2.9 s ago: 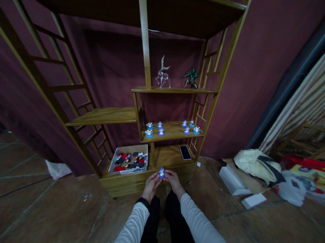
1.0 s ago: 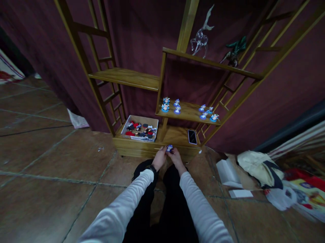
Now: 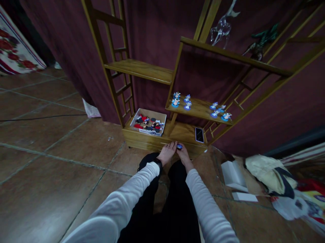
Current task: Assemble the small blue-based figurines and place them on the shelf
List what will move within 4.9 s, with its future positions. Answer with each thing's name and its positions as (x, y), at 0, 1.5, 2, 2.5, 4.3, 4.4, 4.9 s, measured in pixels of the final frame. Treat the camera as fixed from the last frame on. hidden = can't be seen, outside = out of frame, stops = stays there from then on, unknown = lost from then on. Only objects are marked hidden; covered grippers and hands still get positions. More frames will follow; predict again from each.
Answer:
small white and purple figurine with blue base: (179, 146) (173, 142) (174, 143) (175, 142) (174, 143) (174, 143) (177, 143)

